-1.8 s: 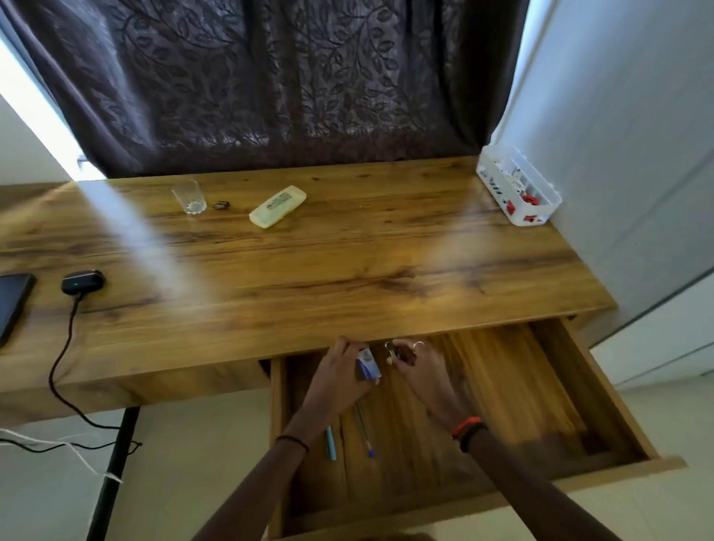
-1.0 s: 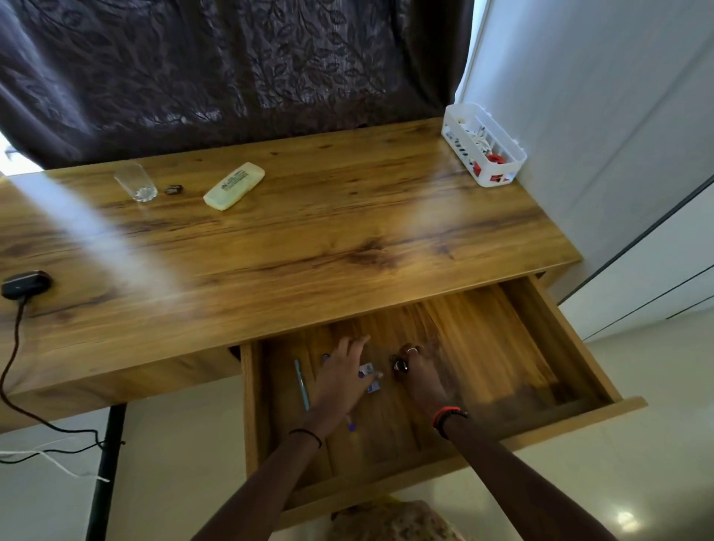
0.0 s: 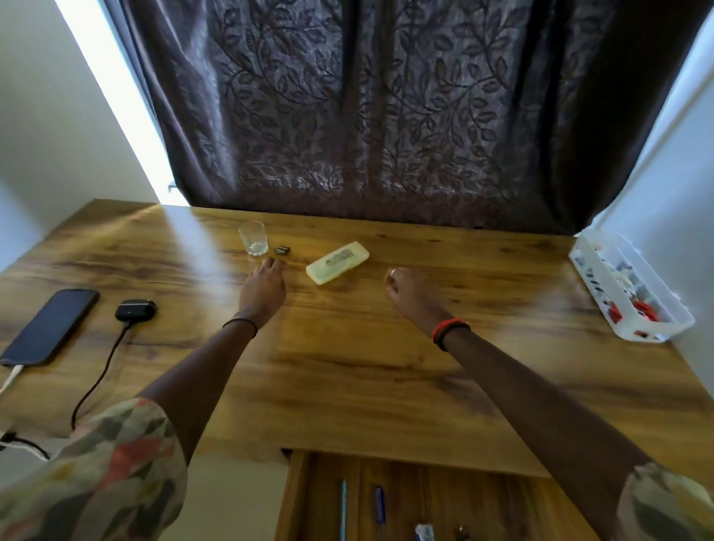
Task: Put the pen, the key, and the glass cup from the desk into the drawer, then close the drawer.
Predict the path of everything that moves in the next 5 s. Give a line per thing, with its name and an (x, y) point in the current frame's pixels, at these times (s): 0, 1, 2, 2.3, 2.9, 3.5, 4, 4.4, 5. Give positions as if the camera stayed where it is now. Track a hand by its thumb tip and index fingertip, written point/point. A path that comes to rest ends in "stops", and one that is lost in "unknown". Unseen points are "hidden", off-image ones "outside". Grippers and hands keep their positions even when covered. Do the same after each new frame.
small clear glass cup: (254, 238) (258, 244) (346, 349) (426, 416) outside stops
pale yellow plastic case: (337, 262) (329, 265) (404, 376) (485, 440) outside outside outside (578, 537) (578, 537)
left hand: (277, 275)/(281, 263) (270, 242)/(246, 232) (365, 359)/(341, 326) (447, 439)/(421, 387) outside/(529, 512) outside/(520, 500) outside/(522, 480) (549, 486)/(516, 445) (302, 325)/(295, 313)
right hand: (391, 286)/(384, 286) (353, 270)/(338, 247) (396, 398)/(427, 377) (472, 463)/(505, 436) outside outside/(605, 540) outside/(605, 537) (592, 505)/(607, 495) (413, 323)/(417, 320)

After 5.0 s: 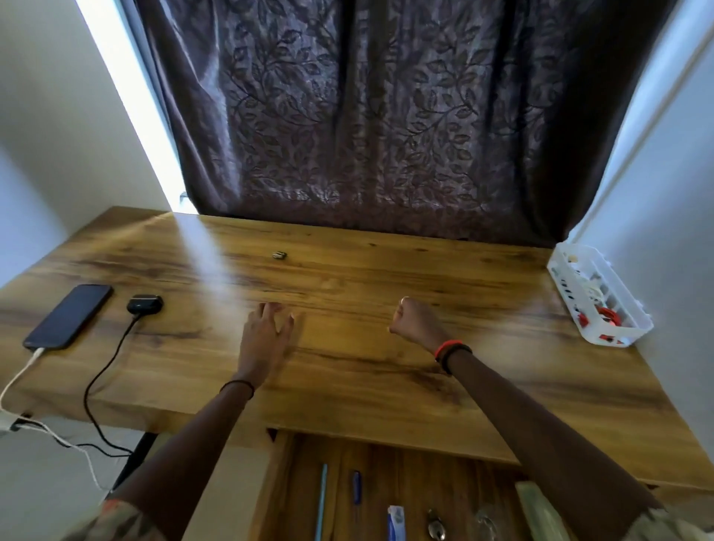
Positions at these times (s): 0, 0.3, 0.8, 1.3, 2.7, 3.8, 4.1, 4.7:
small dark metal clip: (279, 255) (279, 255) (279, 255) hidden (593, 531) outside outside outside
wooden desk drawer: (446, 502) (446, 502) (446, 502) (446, 502) (446, 502) (446, 502) (446, 502) (410, 518)
left hand: (289, 319)/(284, 309) (264, 306)/(257, 297) (260, 304)/(250, 296) (259, 305)/(248, 296) (433, 399)/(421, 379) (431, 400)/(421, 381) (440, 412)/(440, 390) outside
right hand: (390, 321)/(393, 318) (320, 281)/(325, 279) (288, 261)/(280, 251) (289, 263)/(276, 256) (566, 503)/(563, 503) (568, 527)/(556, 507) outside outside

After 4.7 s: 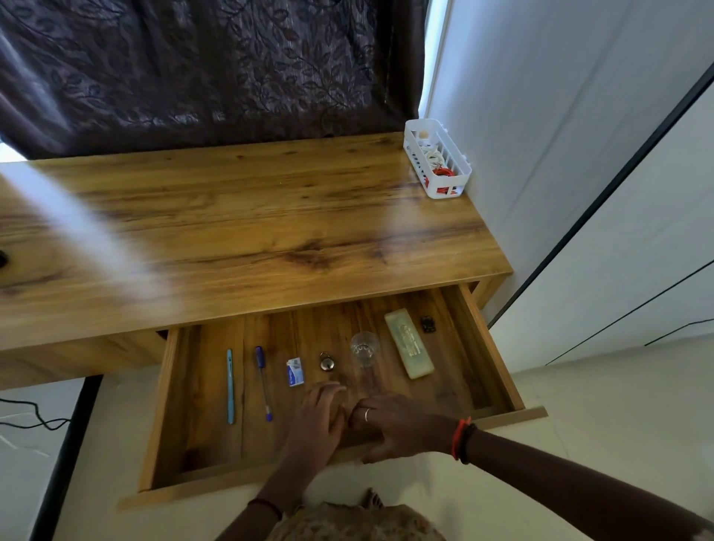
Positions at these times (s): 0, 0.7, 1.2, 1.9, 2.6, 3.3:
wooden desk drawer: (332, 382) (325, 358) (325, 345) (326, 336) (327, 321) (353, 310)
left hand: (343, 405)/(344, 381) (333, 360)/(338, 340) (351, 353)/(345, 320) (318, 359)/(294, 298) (313, 328)/(294, 300) (320, 321)/(296, 296)
right hand: (358, 455)/(349, 418) (348, 402)/(341, 367) (342, 366)/(339, 338) (356, 355)/(356, 347) (380, 344)/(370, 333) (377, 331)/(377, 327)

